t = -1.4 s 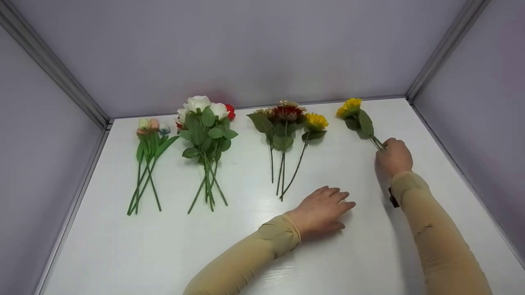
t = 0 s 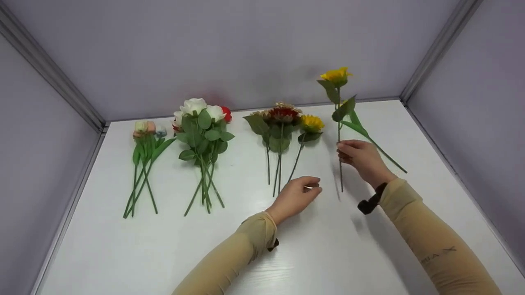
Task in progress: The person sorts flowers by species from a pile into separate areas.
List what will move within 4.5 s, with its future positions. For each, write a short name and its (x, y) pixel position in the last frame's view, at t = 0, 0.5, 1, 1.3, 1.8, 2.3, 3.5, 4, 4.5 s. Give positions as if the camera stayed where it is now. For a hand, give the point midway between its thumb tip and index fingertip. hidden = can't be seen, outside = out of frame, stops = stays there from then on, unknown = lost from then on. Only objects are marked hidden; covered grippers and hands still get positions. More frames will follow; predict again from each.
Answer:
yellow sunflower: (339, 113) (305, 115) (286, 124) (289, 127) (297, 125) (304, 126) (300, 134) stops
left hand: (321, 183) (294, 181) (284, 189) (285, 193) (288, 184) (292, 173) (299, 176) (337, 193) (345, 204)
right hand: (337, 144) (298, 147) (282, 158) (285, 155) (290, 151) (299, 147) (337, 152) (385, 151) (391, 160)

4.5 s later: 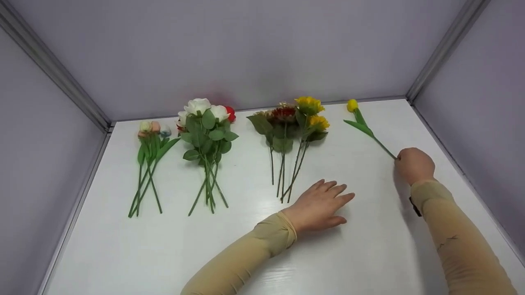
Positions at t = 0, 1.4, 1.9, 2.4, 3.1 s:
yellow tulip: (371, 135) (285, 139) (253, 148) (163, 147) hidden
left hand: (349, 205) (291, 150) (259, 159) (168, 156) unknown
right hand: (397, 160) (298, 182) (266, 192) (227, 192) unknown

